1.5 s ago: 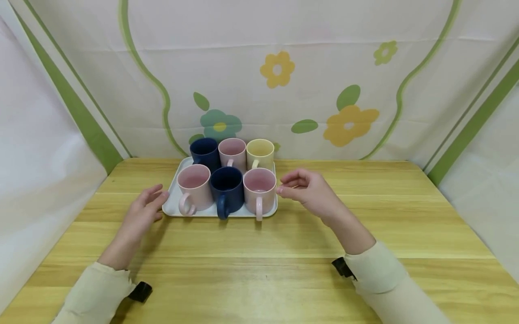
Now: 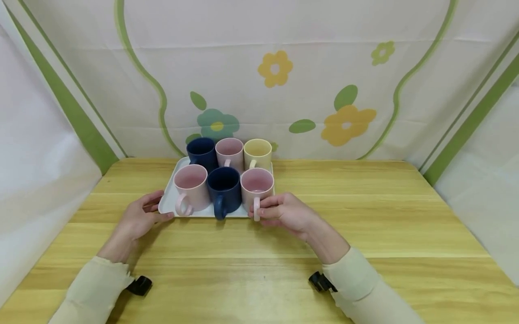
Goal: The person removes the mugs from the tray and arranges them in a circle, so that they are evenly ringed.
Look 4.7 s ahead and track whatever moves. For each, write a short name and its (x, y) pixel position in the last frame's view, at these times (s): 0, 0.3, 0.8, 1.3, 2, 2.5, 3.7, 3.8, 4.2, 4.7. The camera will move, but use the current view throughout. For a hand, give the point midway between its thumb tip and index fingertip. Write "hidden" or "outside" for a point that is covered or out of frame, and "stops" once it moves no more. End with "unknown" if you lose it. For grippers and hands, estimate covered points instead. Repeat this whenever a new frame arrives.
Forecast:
pink mug: (257, 190) (258, 190) (258, 191) (259, 191) (257, 189) (257, 186) (294, 165) (299, 164) (311, 161) (319, 160)
right hand: (252, 213) (254, 213) (258, 209) (256, 207) (255, 205) (258, 202) (300, 176) (304, 176) (316, 171) (325, 169)

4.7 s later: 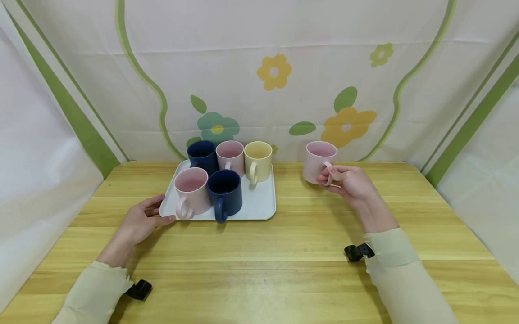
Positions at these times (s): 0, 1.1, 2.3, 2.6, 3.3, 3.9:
pink mug: (319, 162) (325, 161) stops
right hand: (325, 171) (339, 169) (352, 159) (350, 159) (355, 149) (334, 142)

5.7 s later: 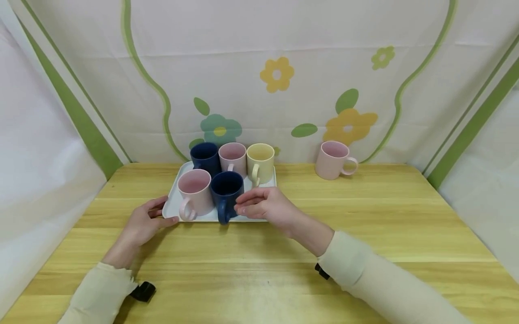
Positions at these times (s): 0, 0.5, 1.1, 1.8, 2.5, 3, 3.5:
dark blue mug: (228, 193) (228, 193) (228, 193) (232, 193) (240, 195) (241, 193) (254, 187)
right hand: (237, 207) (222, 218) (210, 218) (227, 210) (245, 210) (250, 207) (267, 205)

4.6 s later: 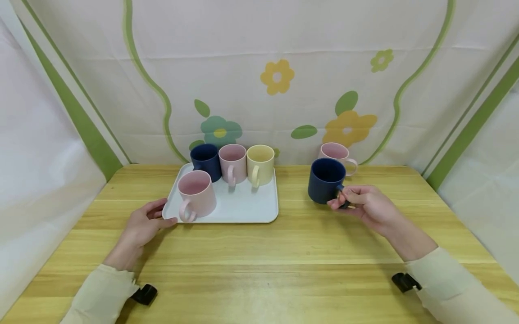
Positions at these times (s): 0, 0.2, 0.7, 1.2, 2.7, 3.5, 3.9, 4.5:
dark blue mug: (326, 180) (335, 181) (346, 179) (350, 180) (355, 177) stops
right hand: (344, 199) (354, 198) (366, 195) (369, 195) (374, 182) (360, 153) (312, 160) (258, 178)

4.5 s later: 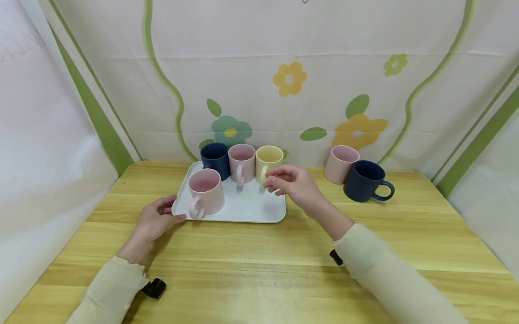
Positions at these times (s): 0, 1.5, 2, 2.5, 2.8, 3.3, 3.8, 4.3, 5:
pink mug: (207, 191) (207, 191) (206, 191) (212, 188) (212, 190) (213, 190) (218, 192) (245, 188) (275, 185)
right hand: (267, 178) (193, 209) (189, 211) (201, 204) (204, 206) (203, 207) (214, 203) (240, 201) (273, 198)

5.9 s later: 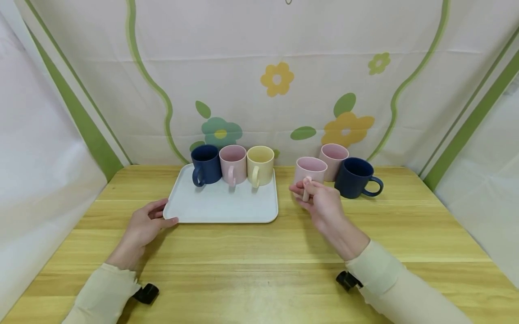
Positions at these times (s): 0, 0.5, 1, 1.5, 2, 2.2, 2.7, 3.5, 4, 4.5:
right hand: (301, 182) (306, 181) (300, 177) (293, 176) (292, 177) (290, 177) (292, 176) (292, 179) (296, 182) (269, 180)

